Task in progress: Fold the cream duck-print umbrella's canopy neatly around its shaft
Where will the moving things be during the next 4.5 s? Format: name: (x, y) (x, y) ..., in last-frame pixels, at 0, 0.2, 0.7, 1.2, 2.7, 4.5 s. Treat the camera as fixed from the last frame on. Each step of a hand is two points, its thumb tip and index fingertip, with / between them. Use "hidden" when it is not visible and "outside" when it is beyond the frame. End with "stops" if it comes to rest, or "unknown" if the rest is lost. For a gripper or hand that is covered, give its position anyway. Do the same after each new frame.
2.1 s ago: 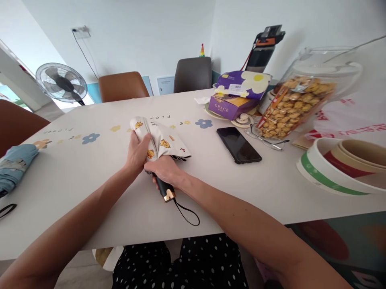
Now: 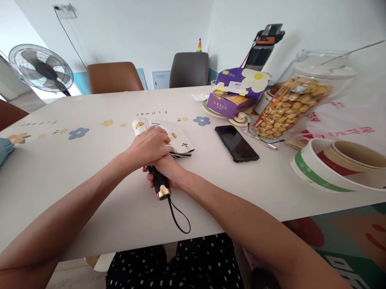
left hand: (170, 148)/(171, 150) (167, 142)/(168, 150) (163, 129)/(165, 128) (152, 134)/(156, 135) (113, 94)/(118, 94) (130, 117)/(128, 127)

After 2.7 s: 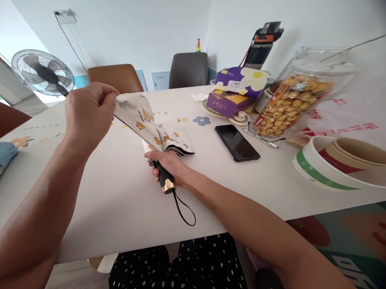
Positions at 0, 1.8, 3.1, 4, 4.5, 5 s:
left hand: (112, 96)/(117, 96) (130, 119)/(128, 129) unknown
right hand: (145, 155)/(151, 159) (144, 161)/(153, 162) (146, 145)/(153, 157) (151, 147)/(158, 151) stops

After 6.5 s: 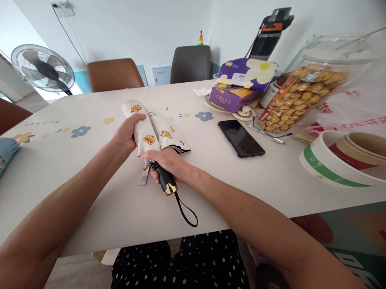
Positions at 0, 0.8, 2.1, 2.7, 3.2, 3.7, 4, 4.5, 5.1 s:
left hand: (148, 116)/(147, 112) (148, 118)/(147, 114) (151, 125)/(152, 122) stops

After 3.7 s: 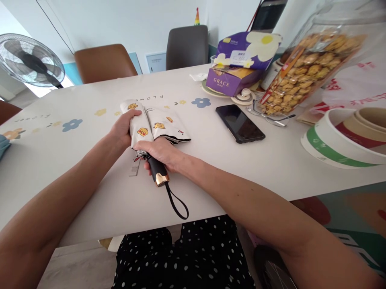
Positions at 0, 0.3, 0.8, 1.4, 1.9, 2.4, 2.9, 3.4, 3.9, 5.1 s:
cream duck-print folding umbrella: (147, 136) (147, 136) (147, 136) (147, 136) (144, 135) (141, 134) (140, 133) (140, 127) (153, 121) (159, 118)
left hand: (143, 113)/(142, 111) (143, 114)/(143, 111) (143, 113)/(144, 110) (144, 114)/(143, 110) (133, 102)/(136, 105) (125, 96)/(128, 97) (111, 83)/(119, 90) (102, 77)/(112, 88) unknown
right hand: (134, 148)/(141, 148) (134, 147)/(141, 148) (134, 147)/(142, 148) (133, 148)/(140, 148) (133, 149)/(141, 150) (125, 144)/(138, 153) (127, 151)/(140, 153) (131, 141)/(142, 149) (140, 136)/(148, 139) (143, 131)/(152, 135)

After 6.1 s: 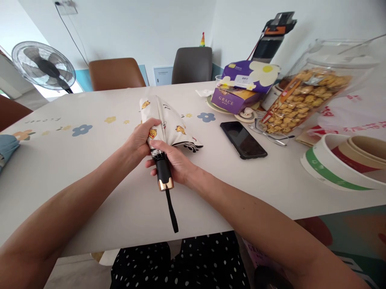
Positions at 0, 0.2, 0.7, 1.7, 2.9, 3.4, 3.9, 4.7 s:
cream duck-print folding umbrella: (161, 136) (162, 136) (170, 137) (165, 141) (174, 127) (172, 129) (163, 137) (159, 137)
left hand: (161, 121)/(162, 124) (162, 121)/(164, 125) (164, 121)/(160, 120) (153, 116)/(157, 106) (134, 131)/(140, 129) (147, 116)/(150, 112) (162, 116)/(161, 118) (156, 112)/(160, 115)
right hand: (151, 141)/(150, 146) (150, 142)/(150, 148) (156, 148)/(161, 149) (148, 158)/(154, 159) (166, 129)/(170, 135) (162, 137)/(167, 142) (151, 148)/(158, 152) (147, 149)/(155, 154)

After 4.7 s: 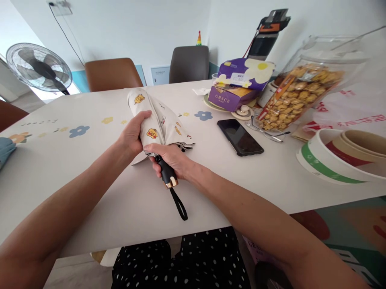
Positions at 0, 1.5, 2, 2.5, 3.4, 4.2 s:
cream duck-print folding umbrella: (156, 136) (156, 143) (157, 145) stops
left hand: (152, 112)/(157, 115) (143, 113)/(135, 108) (163, 129)/(165, 127) (162, 134)/(167, 134) (159, 133)/(165, 134) (163, 134)/(168, 135)

